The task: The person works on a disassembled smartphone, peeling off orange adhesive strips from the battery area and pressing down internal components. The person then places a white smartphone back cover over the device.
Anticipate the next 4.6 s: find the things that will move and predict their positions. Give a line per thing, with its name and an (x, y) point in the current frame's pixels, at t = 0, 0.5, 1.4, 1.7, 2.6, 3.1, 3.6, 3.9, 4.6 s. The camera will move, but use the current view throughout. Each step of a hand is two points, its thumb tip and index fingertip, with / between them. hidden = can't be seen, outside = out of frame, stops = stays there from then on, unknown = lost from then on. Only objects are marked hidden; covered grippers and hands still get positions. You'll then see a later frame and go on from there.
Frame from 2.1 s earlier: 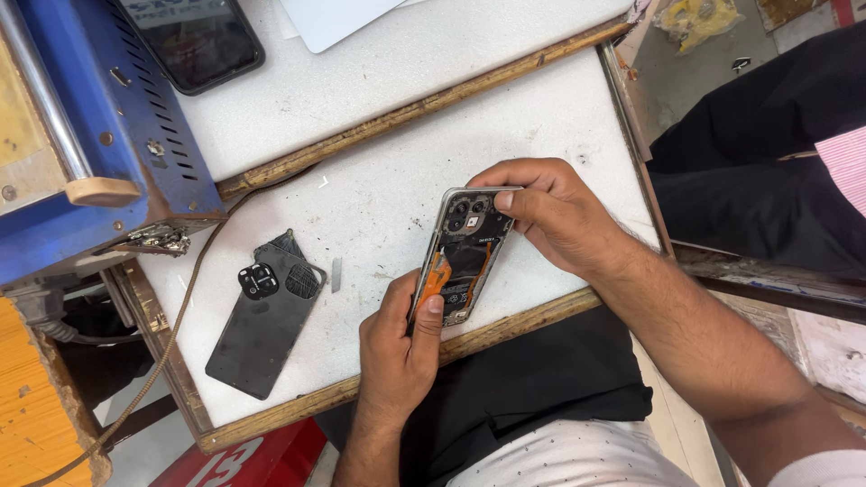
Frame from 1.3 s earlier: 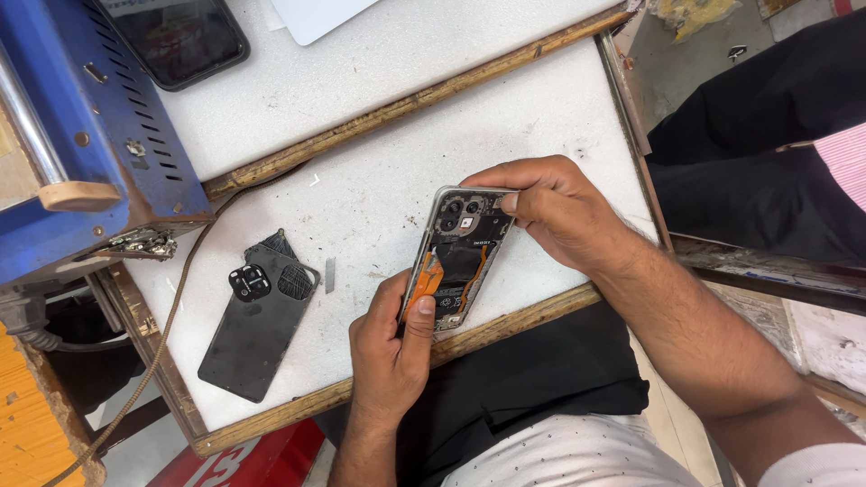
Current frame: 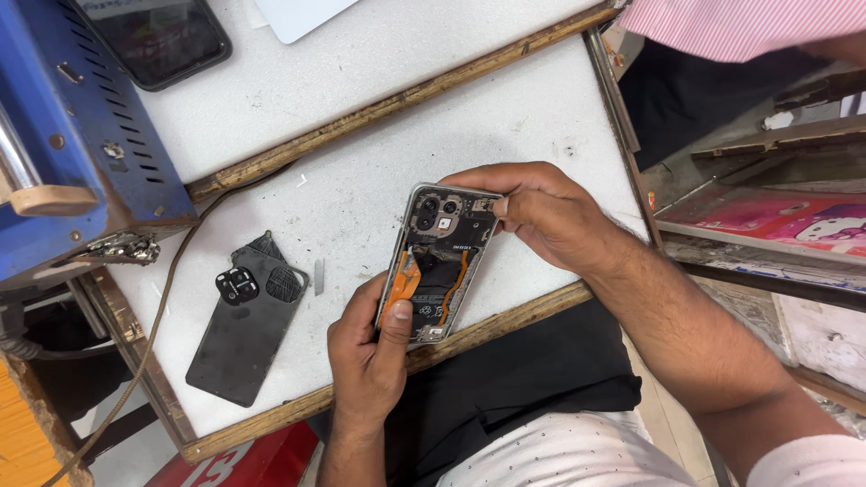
opened smartphone with orange strips: (437, 261) (437, 261) (434, 254) (434, 252) (430, 249) (432, 252) (432, 252) (430, 254) (450, 236)
left hand: (404, 303)/(404, 269) (405, 303)/(403, 272) (399, 300)/(406, 270) (374, 248)/(371, 218) (365, 241)/(360, 244) (384, 221)/(372, 207) (384, 220)/(371, 208) (370, 228)/(370, 207) (386, 323)/(400, 305)
right hand: (502, 210)/(449, 191) (496, 211)/(447, 192) (463, 216)/(434, 175) (461, 219)/(435, 188) (455, 227)/(433, 187) (458, 229)/(433, 189) (455, 230)/(431, 189) (457, 231)/(431, 190) (480, 193)/(454, 159)

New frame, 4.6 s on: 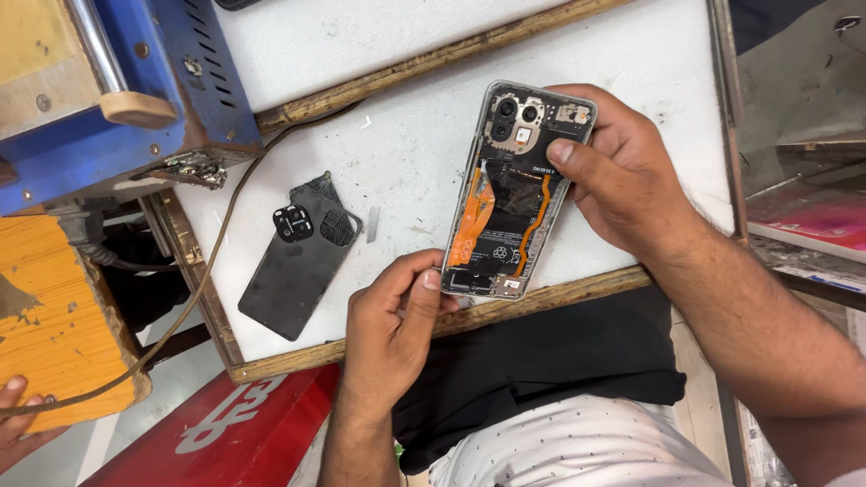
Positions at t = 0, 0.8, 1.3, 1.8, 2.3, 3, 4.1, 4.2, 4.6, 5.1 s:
opened smartphone with orange strips: (516, 192) (495, 189) (500, 193) (494, 187) (502, 187) (497, 180) (516, 153) (513, 144) (508, 151) (502, 160)
left hand: (435, 273)/(450, 258) (431, 229)/(438, 197) (432, 228)/(436, 217) (429, 234)/(430, 207) (436, 238)/(434, 198) (427, 247)/(427, 195) (432, 236)/(418, 194) (449, 251)/(431, 203) (452, 248)/(455, 226) (435, 246)/(435, 234)
right hand: (558, 148)/(533, 109) (534, 169)/(516, 161) (537, 165)/(517, 148) (527, 165)/(509, 145) (535, 159)/(514, 140) (535, 143)/(515, 125) (572, 122)/(554, 88) (574, 119)/(559, 83) (570, 140)/(564, 107) (574, 161)/(577, 120)

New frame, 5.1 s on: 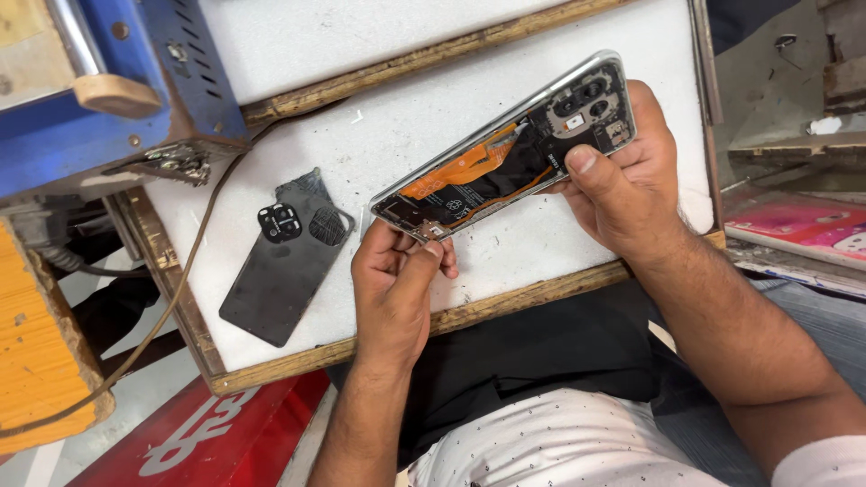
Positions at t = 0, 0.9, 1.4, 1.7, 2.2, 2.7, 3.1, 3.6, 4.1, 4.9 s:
opened smartphone with orange strips: (505, 152) (508, 172) (519, 168) (517, 142) (517, 142) (511, 143) (512, 144) (478, 189) (403, 233) (403, 228)
left hand: (433, 242)/(434, 229) (427, 243)/(435, 235) (447, 244)/(441, 222) (466, 226)/(459, 205) (461, 225)/(468, 201) (461, 228)/(466, 207) (457, 229)/(468, 211) (479, 249)/(476, 216) (469, 259)/(457, 237) (474, 261)/(467, 243)
right hand: (580, 153)/(582, 111) (589, 178)/(587, 136) (602, 170)/(598, 127) (602, 141)/(593, 86) (600, 143)/(592, 91) (591, 146)/(584, 90) (587, 146)/(581, 87) (541, 160)/(522, 100) (507, 234)/(494, 217) (502, 236)/(498, 226)

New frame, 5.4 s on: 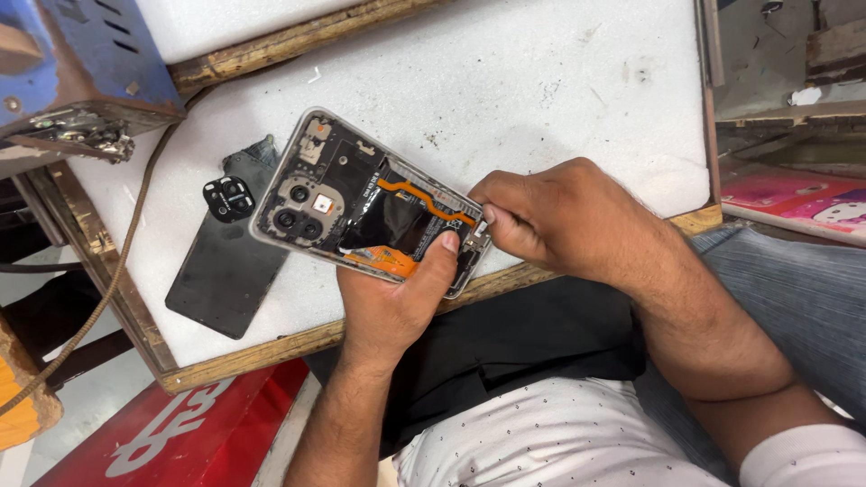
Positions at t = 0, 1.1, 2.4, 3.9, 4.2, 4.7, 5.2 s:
opened smartphone with orange strips: (372, 206) (367, 203) (344, 212) (376, 241) (364, 234) (344, 233) (355, 251)
left hand: (449, 242)/(442, 221) (439, 243)/(427, 219) (426, 235)/(404, 210) (447, 250)/(435, 238) (440, 242)/(428, 235) (426, 238)/(411, 230) (435, 243)/(423, 230)
right hand: (481, 216)/(480, 208) (508, 228)/(468, 208) (514, 210)/(509, 181) (485, 220)/(482, 203) (476, 216)/(493, 210) (502, 237)/(510, 230) (470, 222)/(471, 204)

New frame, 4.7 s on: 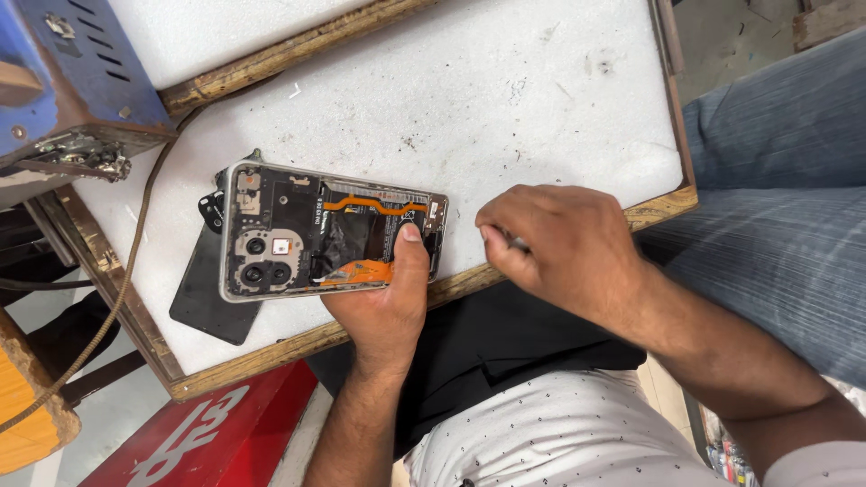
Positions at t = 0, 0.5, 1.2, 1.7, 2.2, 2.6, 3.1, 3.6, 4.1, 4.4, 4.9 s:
opened smartphone with orange strips: (334, 233) (345, 250) (346, 222) (397, 219) (392, 212) (438, 164) (425, 152) stops
small thin metal blade: hidden hidden hidden hidden hidden (285, 222) (317, 198) hidden hidden hidden hidden
left hand: (410, 233)/(396, 226) (418, 238)/(406, 225) (415, 245)/(395, 219) (442, 268)/(438, 229) (441, 260)/(440, 231) (371, 240)/(345, 206) (322, 210)/(305, 194) (475, 151)/(474, 130) (466, 144)/(467, 118) stops
right hand: (483, 229)/(490, 221) (451, 215)/(452, 198) (509, 182)/(512, 184) (457, 204)/(439, 187) (457, 209)/(433, 186) (468, 160)/(447, 155) (500, 214)/(499, 148) (502, 238)/(500, 150) (502, 225)/(487, 178) stops

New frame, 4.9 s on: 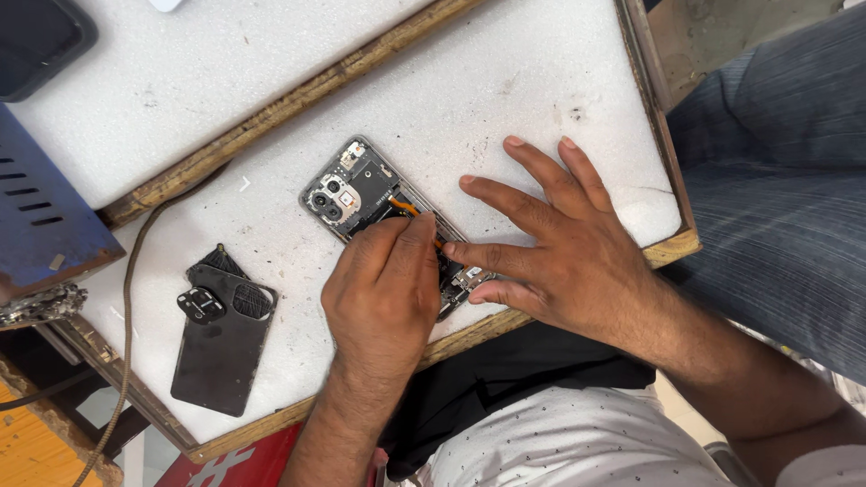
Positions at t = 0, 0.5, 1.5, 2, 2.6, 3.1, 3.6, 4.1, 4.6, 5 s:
left hand: (431, 237)/(426, 215) (429, 243)/(427, 217) (437, 252)/(436, 231) (439, 256)/(440, 233) (452, 278)/(454, 256) (432, 258)/(433, 235) (431, 248)/(429, 225) (462, 287)/(463, 258) (423, 276)/(423, 261) (392, 332)/(386, 326)
right hand: (477, 314)/(457, 260) (477, 316)/(459, 263) (476, 320)/(464, 271) (477, 319)/(471, 261) (478, 319)/(470, 233) (473, 319)/(467, 232) (474, 315)/(468, 230) (481, 309)/(463, 225) (474, 286)/(457, 218) (425, 233)/(425, 218)

